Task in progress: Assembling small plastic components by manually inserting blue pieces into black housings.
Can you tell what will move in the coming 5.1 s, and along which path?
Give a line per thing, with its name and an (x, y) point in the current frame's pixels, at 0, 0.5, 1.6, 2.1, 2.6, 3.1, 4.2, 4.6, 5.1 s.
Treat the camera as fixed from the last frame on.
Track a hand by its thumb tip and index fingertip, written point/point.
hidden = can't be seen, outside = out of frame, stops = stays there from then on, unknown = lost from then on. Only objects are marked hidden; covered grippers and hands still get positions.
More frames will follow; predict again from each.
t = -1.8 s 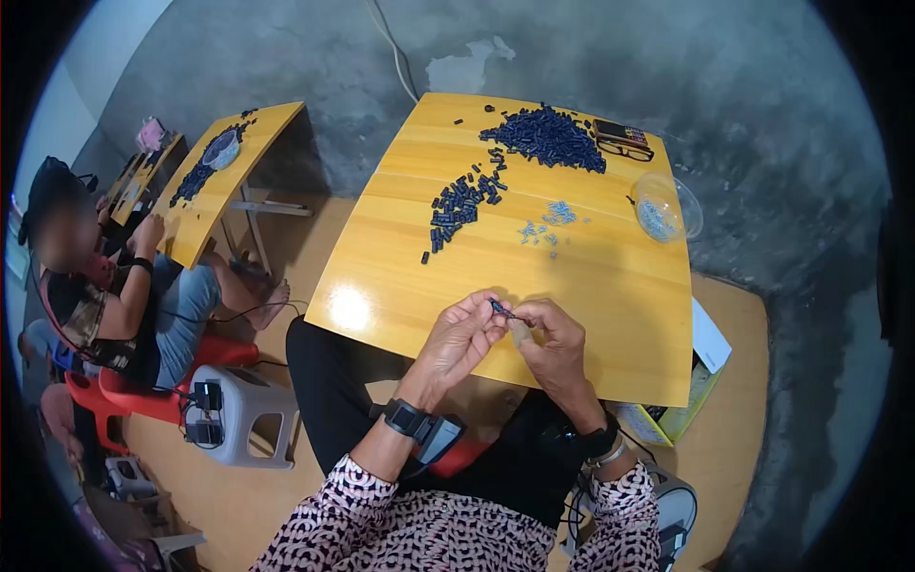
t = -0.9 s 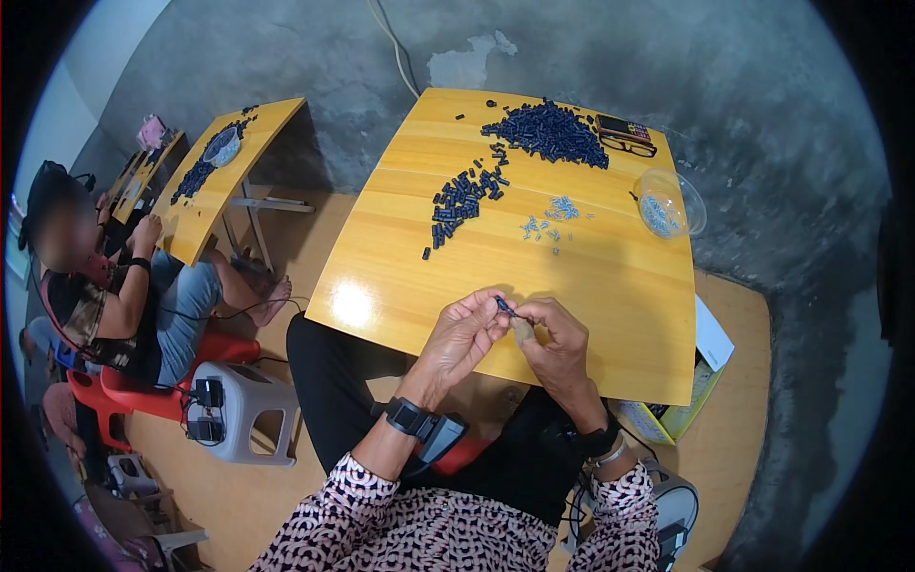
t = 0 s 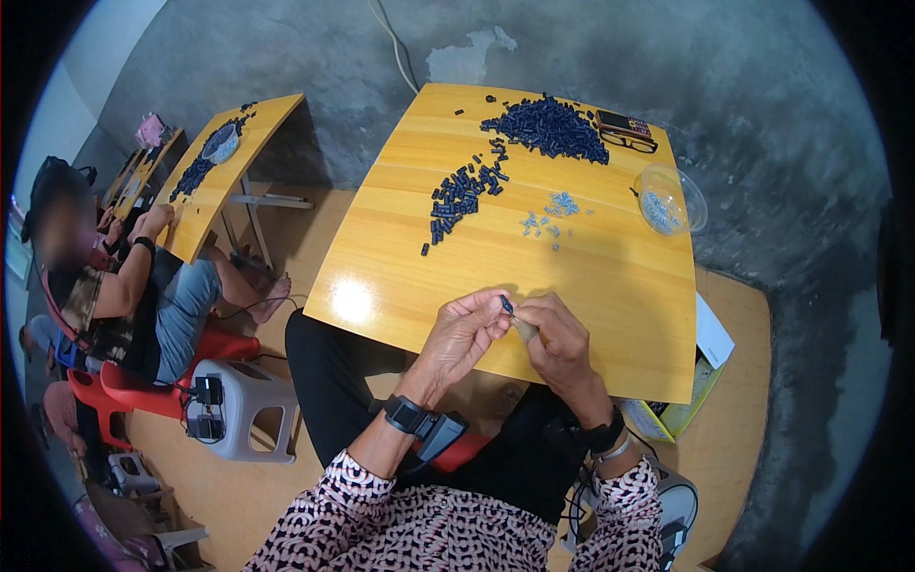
left hand: (494, 299)/(507, 294) (493, 298)/(509, 294) (501, 303)/(512, 287) (502, 305)/(512, 286) (503, 307)/(514, 288) (504, 318)/(518, 290) (511, 323)/(520, 291) stops
right hand: (524, 322)/(524, 313) (519, 316)/(522, 307) (511, 326)/(504, 292) (508, 322)/(510, 291) (511, 329)/(513, 298) stops

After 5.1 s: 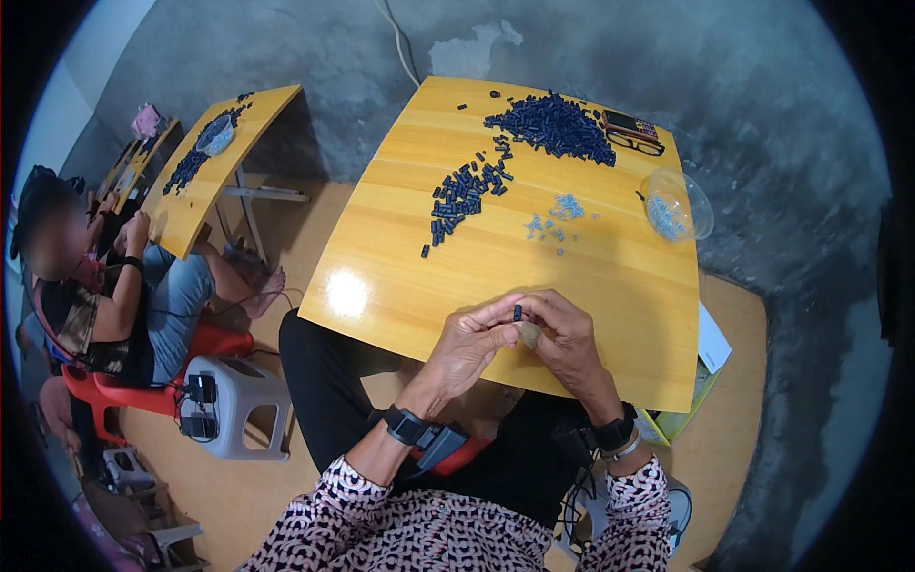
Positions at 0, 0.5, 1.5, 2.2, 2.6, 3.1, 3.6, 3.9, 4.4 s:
black plastic housing: (518, 313) (517, 310) (718, 351) hidden hidden hidden hidden hidden hidden
black plastic housing: hidden hidden hidden hidden hidden (511, 179) (517, 213) (512, 270) (504, 305)
left hand: (517, 331)/(522, 296) (516, 327)/(522, 296) (501, 304)/(525, 291) (500, 303)/(524, 288) (495, 299)/(520, 283) (487, 297)/(515, 283) (479, 295)/(499, 284) (483, 296)/(493, 284) (490, 297)/(504, 300)
right hand: (517, 329)/(521, 308) (516, 325)/(519, 304) (719, 359)/(722, 349) (739, 351)/(744, 342) (576, 210)/(576, 209) (519, 179)/(520, 179) (524, 218)/(518, 216) (520, 273)/(513, 272) (521, 305)/(510, 297)

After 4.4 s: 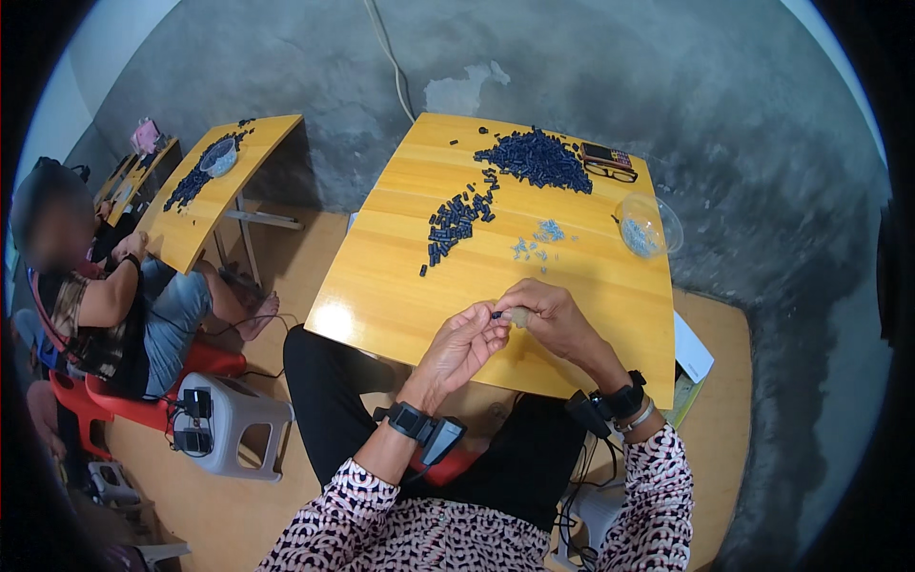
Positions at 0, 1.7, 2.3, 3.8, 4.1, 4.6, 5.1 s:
tiny light blue plastic piece: hidden hidden hidden hidden hidden (528, 312) (499, 320)
right hand: (511, 314)/(501, 307) (576, 257)/(572, 254) (572, 254)/(563, 256) (561, 279)/(556, 276) (565, 273)/(564, 272) (532, 318)/(534, 312) (505, 325)/(505, 321)

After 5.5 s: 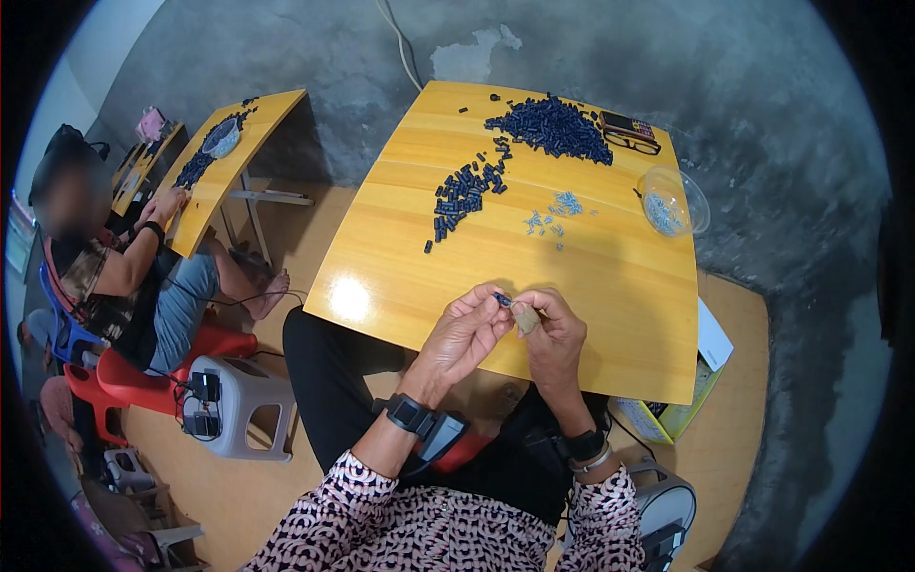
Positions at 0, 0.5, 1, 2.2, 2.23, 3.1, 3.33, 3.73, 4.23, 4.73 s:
right hand: (517, 307)/(519, 304) (516, 307)/(520, 308) (519, 311)/(516, 305) (518, 315)/(520, 309) (518, 314)/(521, 308) (553, 184)/(549, 186) (536, 165)/(529, 162) (523, 154)/(511, 147) (515, 163)/(505, 161) (513, 154)/(511, 154)

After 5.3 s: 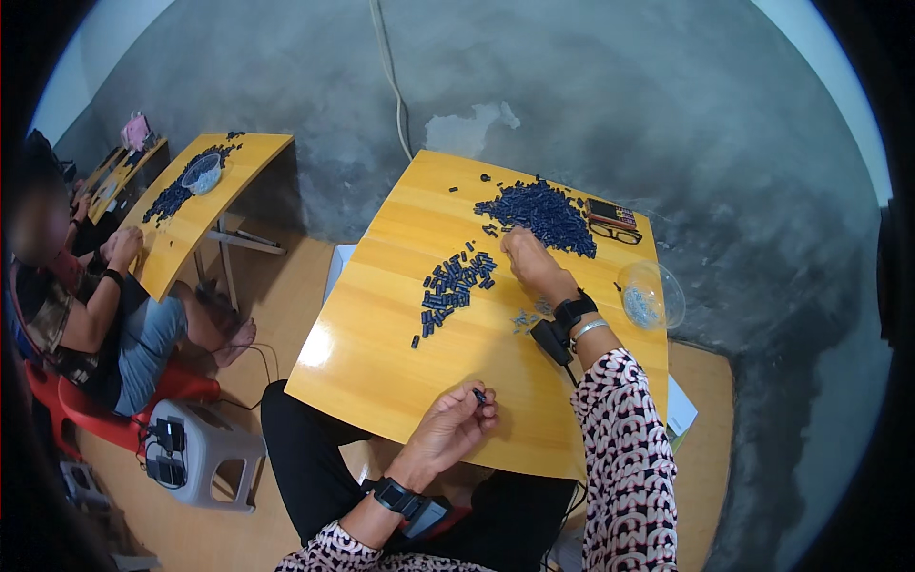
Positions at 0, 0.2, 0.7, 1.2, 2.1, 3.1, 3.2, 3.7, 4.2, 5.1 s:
black plastic housing: (479, 396) (479, 394) (480, 391) (478, 383) (485, 399) (489, 401) (488, 401) (491, 402) (492, 404) (496, 408)
thin black plastic clip: hidden hidden (508, 261) (505, 377) (497, 407) (501, 412) (501, 412) stops
left hand: (472, 394)/(482, 393) (471, 391)/(480, 390) (472, 387)/(480, 387) (469, 382)/(478, 383) (475, 397)/(487, 393) (480, 399)/(491, 391) (481, 400)/(492, 391) (483, 400)/(494, 394) stops
right hand: (516, 253)/(509, 248) (514, 257)/(511, 258) (516, 262)/(513, 263) (516, 379)/(516, 362) (510, 412)/(510, 401) (505, 421)/(511, 415) (505, 422)/(510, 416) (503, 422)/(509, 416) (504, 423)/(510, 417) (509, 429)/(514, 421)

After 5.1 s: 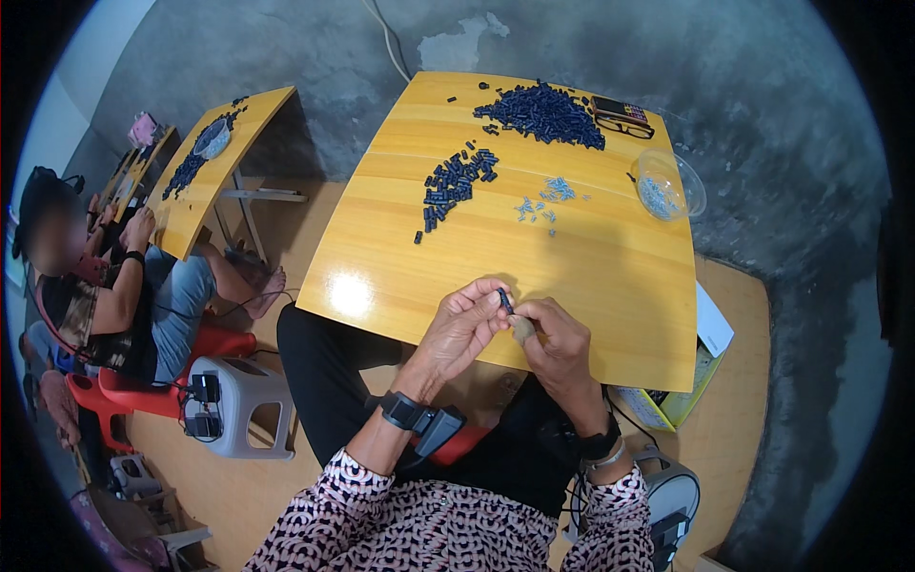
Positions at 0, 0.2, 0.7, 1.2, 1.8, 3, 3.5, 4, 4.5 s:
right hand: (518, 322)/(522, 312) (518, 322)/(522, 312) (517, 323)/(521, 314) (515, 322)/(521, 314) (514, 324)/(520, 315) (511, 312)/(516, 307) (515, 317)/(522, 292) (509, 324)/(505, 288) (507, 321)/(508, 295)

